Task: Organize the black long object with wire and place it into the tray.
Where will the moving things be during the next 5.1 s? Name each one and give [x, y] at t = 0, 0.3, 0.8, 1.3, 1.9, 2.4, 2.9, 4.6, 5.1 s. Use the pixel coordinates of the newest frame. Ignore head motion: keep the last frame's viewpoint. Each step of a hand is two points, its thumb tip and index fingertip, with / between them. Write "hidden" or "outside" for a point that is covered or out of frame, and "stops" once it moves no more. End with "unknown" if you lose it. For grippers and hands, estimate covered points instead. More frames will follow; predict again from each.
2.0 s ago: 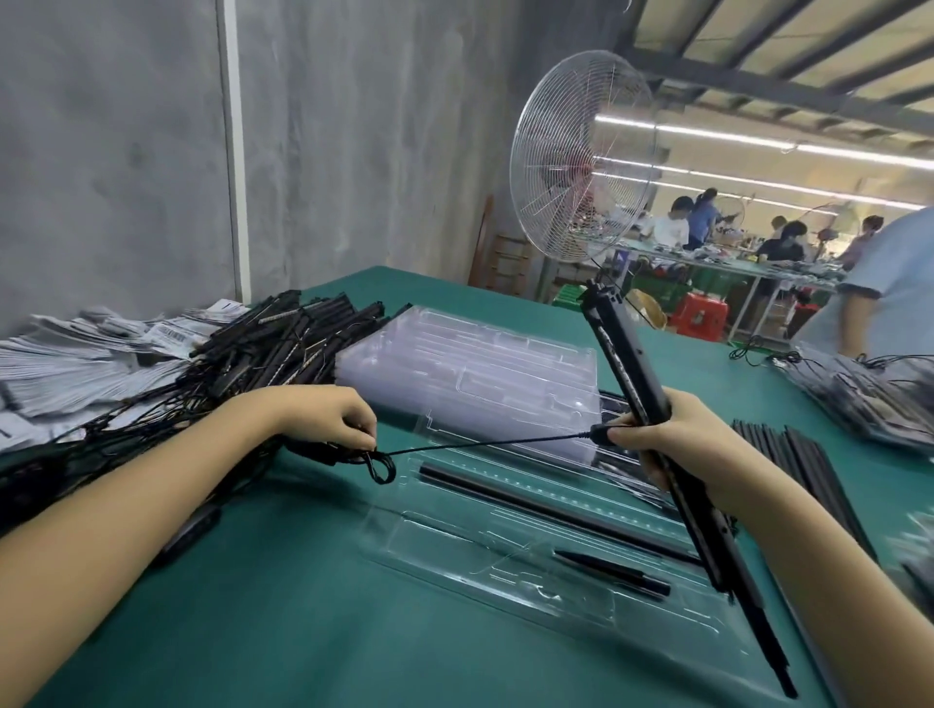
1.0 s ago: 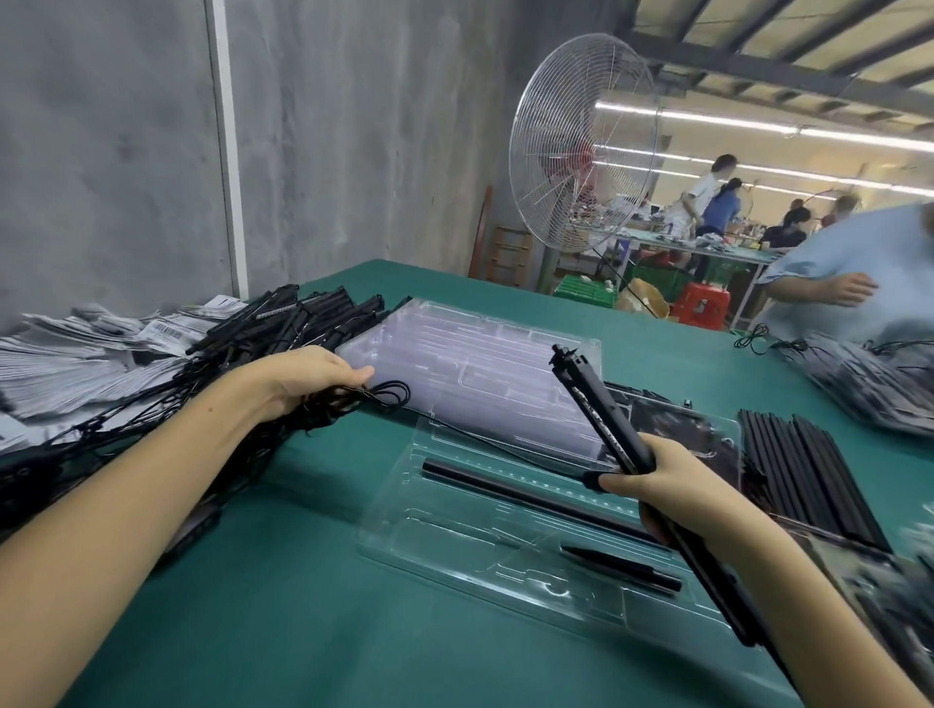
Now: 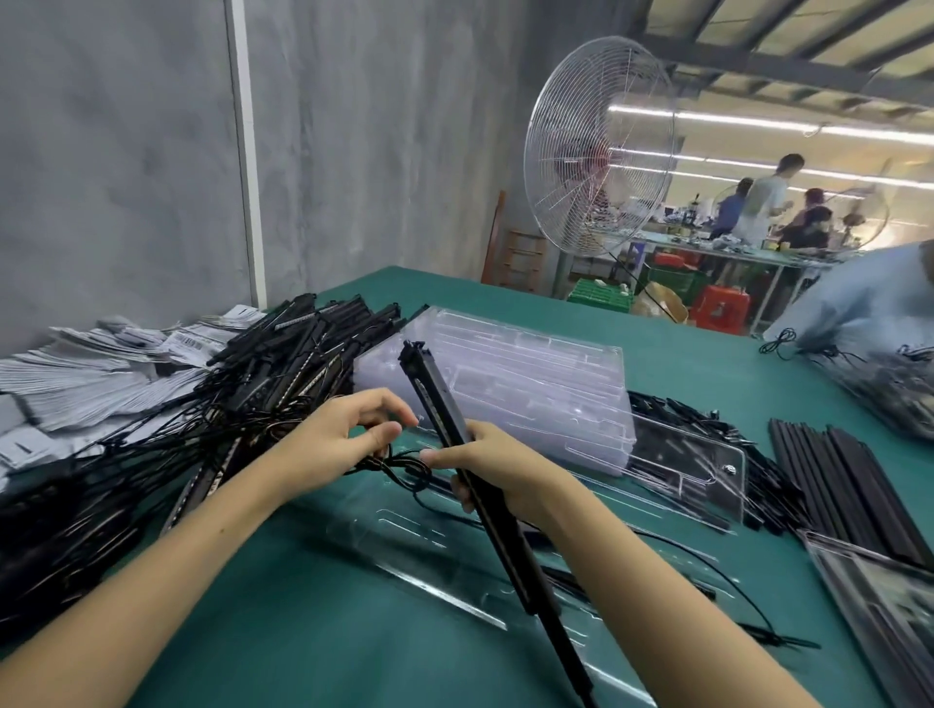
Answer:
black multi-bar lamp with wire: [493, 511] [496, 523] [490, 541] [497, 542] [505, 546] [495, 543] [490, 566] [654, 481] hidden
tangled black cable bundle: [343, 445] [347, 456] [335, 478] [330, 482] [331, 470] [318, 454] [304, 465] [295, 468] hidden
left hand: [402, 428]/[414, 426] [413, 456]/[395, 460] [437, 538]/[393, 475] [437, 516]/[359, 504] [377, 520]/[352, 502] [287, 507]/[332, 490] [394, 459]/[340, 468] [350, 514]/[317, 518] unknown
right hand: [417, 457]/[427, 445] [410, 470]/[429, 470] [406, 491]/[419, 497] [408, 493]/[425, 498] [414, 496]/[435, 496] [405, 495]/[433, 498] [384, 526]/[395, 507] [588, 375]/[592, 371] unknown

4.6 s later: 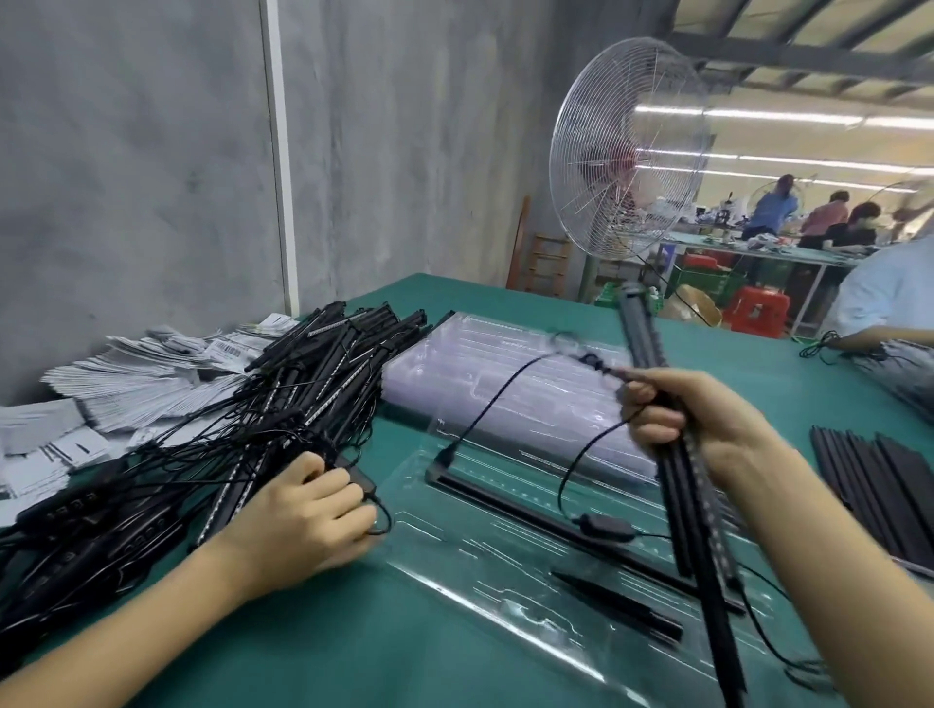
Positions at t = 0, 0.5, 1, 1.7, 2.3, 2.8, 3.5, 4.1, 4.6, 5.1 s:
black multi-bar lamp with wire: [686, 489] hidden hidden outside [781, 510] [733, 512] [696, 579] [653, 507] [623, 530] [603, 545]
tangled black cable bundle: [328, 470] hidden hidden [234, 418] stops

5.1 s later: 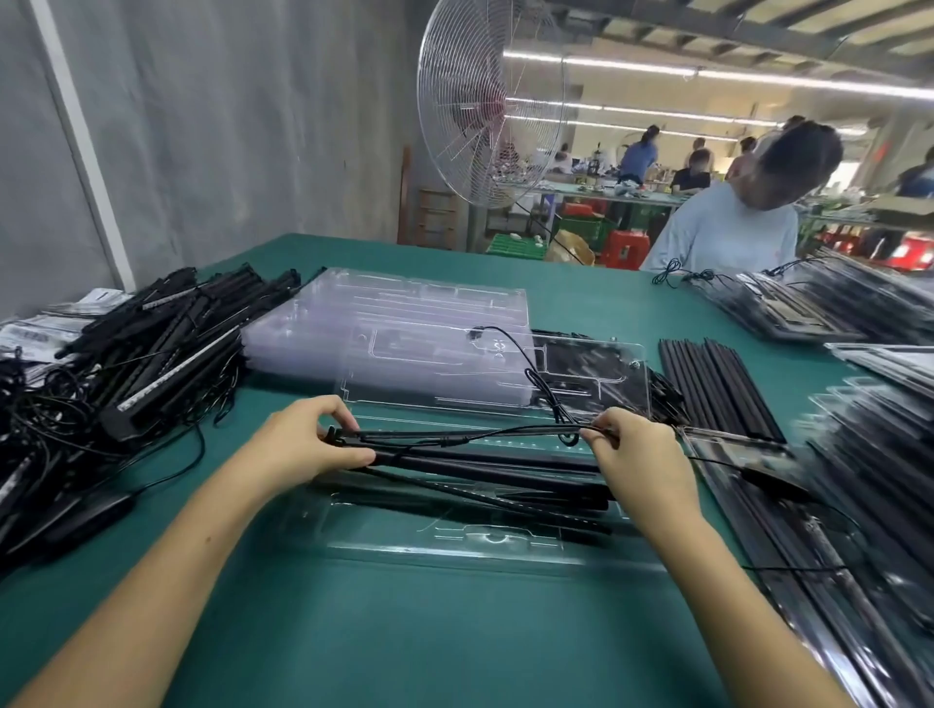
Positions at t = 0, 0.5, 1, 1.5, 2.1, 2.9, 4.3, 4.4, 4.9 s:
black multi-bar lamp with wire: [482, 467] [482, 483] [481, 487] [480, 487] [481, 485] [485, 485] [493, 488] [493, 488] [471, 486]
left hand: [376, 456]/[355, 438] [380, 465]/[393, 455] [377, 468]/[393, 462] [377, 465]/[398, 455] [379, 460]/[405, 449] [403, 456]/[397, 446] [401, 464]/[396, 451] [397, 462]/[395, 449] [336, 450]/[374, 435]
right hand: [587, 422]/[596, 430] [589, 455]/[582, 459] [576, 503]/[576, 476] [575, 485]/[581, 486] [572, 483]/[558, 463] [563, 489]/[570, 474] [621, 526]/[669, 488] [621, 535]/[668, 490] [610, 542]/[654, 494]

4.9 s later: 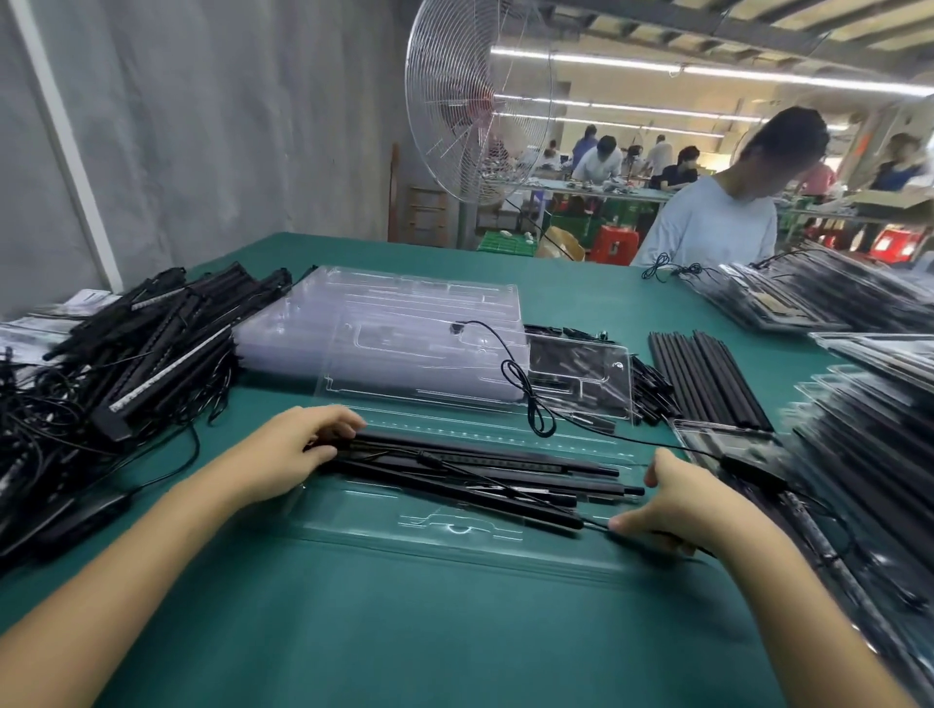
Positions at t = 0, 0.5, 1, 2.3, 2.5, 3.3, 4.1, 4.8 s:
black multi-bar lamp with wire: [467, 479] [458, 476] [444, 471] [465, 477] stops
left hand: [332, 447]/[369, 431] [329, 448]/[359, 432] [363, 453]/[371, 457] [364, 452]/[394, 445] [363, 451]/[391, 448] [376, 456]/[406, 433] [410, 487]/[436, 468] [402, 482]/[435, 479]
right hand: [604, 530]/[646, 482] [610, 530]/[637, 497] [477, 449]/[486, 455] [439, 460]/[433, 465] [424, 463]/[424, 464] [422, 482]/[422, 467] [716, 633]/[719, 595] [733, 476]/[754, 468]

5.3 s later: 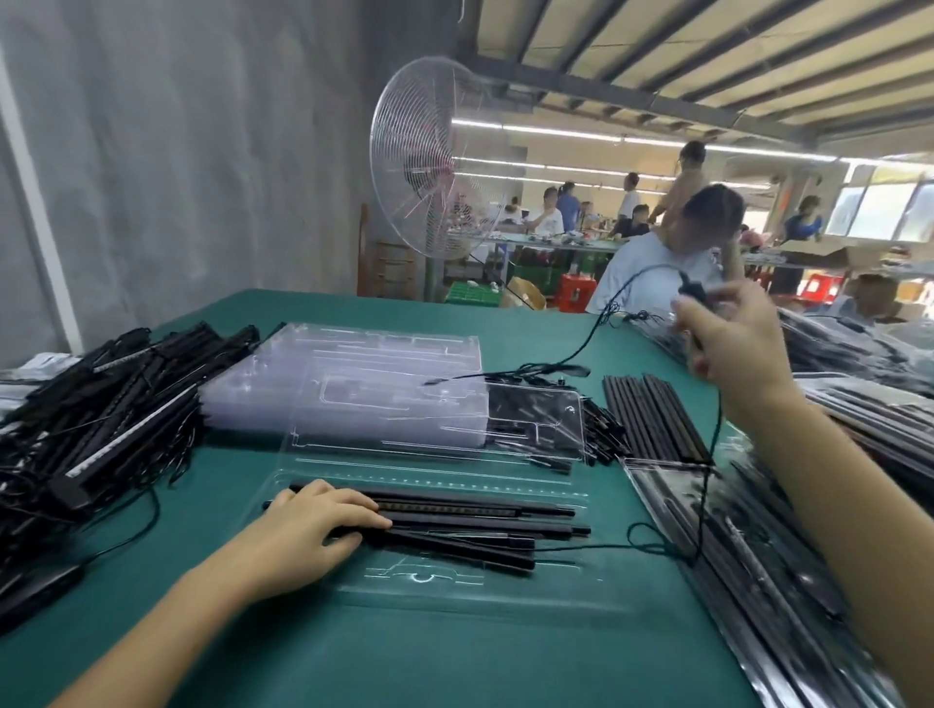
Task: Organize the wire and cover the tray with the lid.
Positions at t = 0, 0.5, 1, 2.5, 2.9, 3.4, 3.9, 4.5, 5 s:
left hand: [367, 530]/[400, 525] [367, 528]/[401, 517] [352, 554]/[393, 512] [423, 562]/[423, 566] [467, 586]/[498, 539] [469, 580]/[482, 528] [480, 577]/[476, 501] [522, 569]/[497, 524] [524, 572]/[503, 538]
right hand: [677, 292]/[690, 294] [392, 425]/[382, 392] [429, 568]/[426, 541] [555, 490]/[519, 470] [607, 492]/[599, 474] [612, 507]/[592, 483] [507, 507]/[517, 491] [546, 521]/[530, 494] [522, 521]/[543, 539]

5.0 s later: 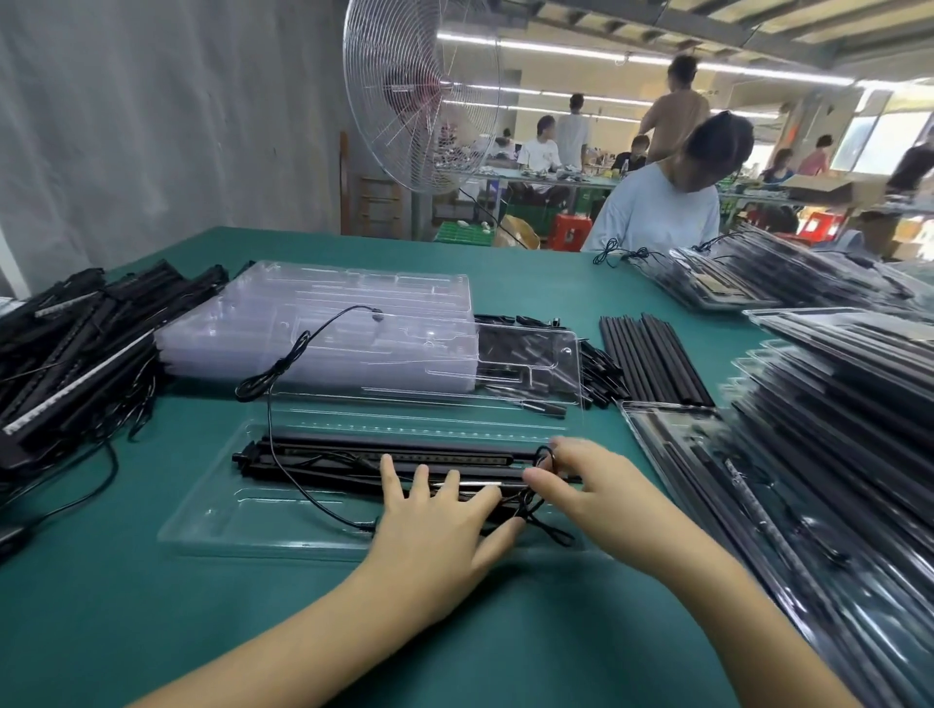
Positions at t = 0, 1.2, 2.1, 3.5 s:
left hand: [517, 521]/[495, 485] [537, 531]/[541, 519] [569, 603]/[544, 502] [559, 598]/[556, 514]
right hand: [516, 469]/[538, 487] [538, 506]/[551, 509] [585, 528]/[540, 503] [547, 544]/[536, 511]

